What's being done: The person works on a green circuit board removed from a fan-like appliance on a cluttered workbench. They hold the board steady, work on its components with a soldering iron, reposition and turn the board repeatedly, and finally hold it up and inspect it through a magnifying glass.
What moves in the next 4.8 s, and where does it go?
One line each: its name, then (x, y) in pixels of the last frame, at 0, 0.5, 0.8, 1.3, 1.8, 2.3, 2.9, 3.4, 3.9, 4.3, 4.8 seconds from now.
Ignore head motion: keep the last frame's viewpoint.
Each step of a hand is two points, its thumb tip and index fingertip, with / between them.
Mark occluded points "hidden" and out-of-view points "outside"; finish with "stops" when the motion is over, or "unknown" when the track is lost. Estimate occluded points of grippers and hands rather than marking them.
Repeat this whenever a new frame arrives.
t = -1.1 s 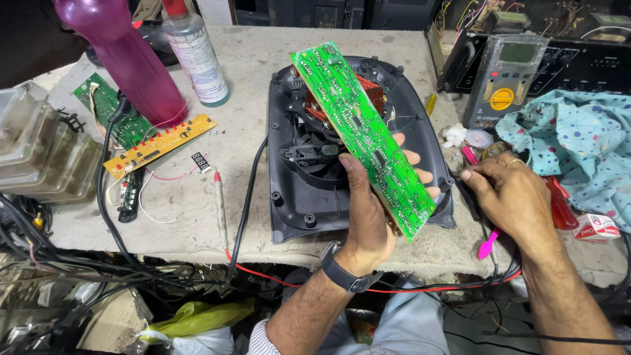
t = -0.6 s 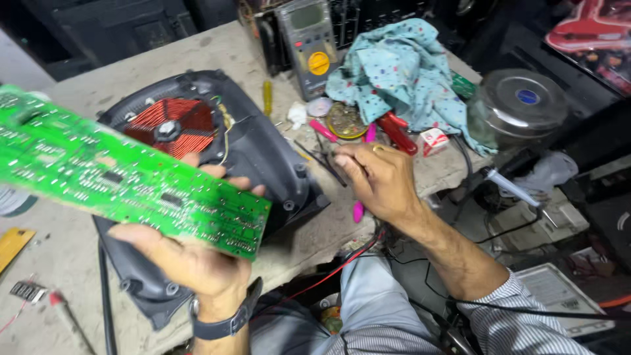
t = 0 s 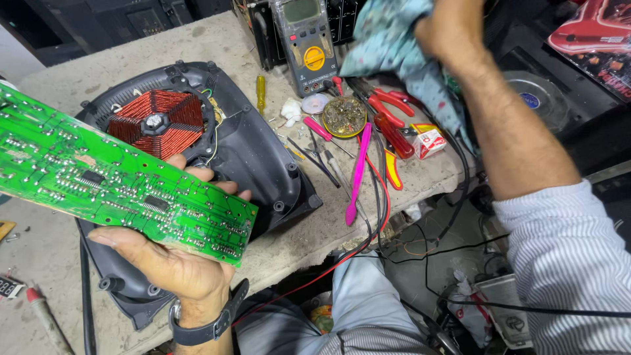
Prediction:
long green circuit board: (110, 179) (126, 184) (109, 166) (121, 162) (116, 164) (156, 185) (160, 188) (168, 190) (177, 190) (177, 192) (178, 198)
light blue dotted cloth: (398, 65) (398, 55) (375, 149) (381, 143) stops
green magnifying glass with orange handle: hidden hidden (381, 55) (381, 55) (381, 56) (363, 50) (324, 37) (284, 203) (290, 229) (296, 223) (307, 228)
left hand: (91, 239)/(180, 165) (86, 242)/(189, 171) (102, 235)/(192, 158) (127, 224)/(203, 152) (130, 226)/(195, 151) (237, 205)/(196, 135) (125, 212)/(201, 152) (137, 225)/(193, 158) (149, 224)/(205, 164) (145, 227)/(207, 165) (139, 235)/(211, 168)

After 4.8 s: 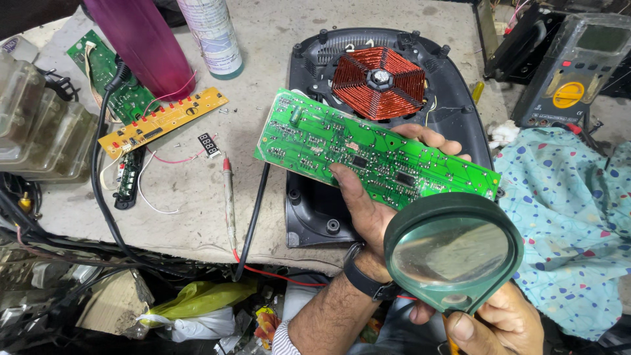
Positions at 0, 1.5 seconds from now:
green magnifying glass with orange handle: (454, 253) (467, 266)
left hand: (327, 169)/(417, 148) (323, 191)/(429, 165)
right hand: (460, 319)/(435, 271) (466, 332)/(443, 282)

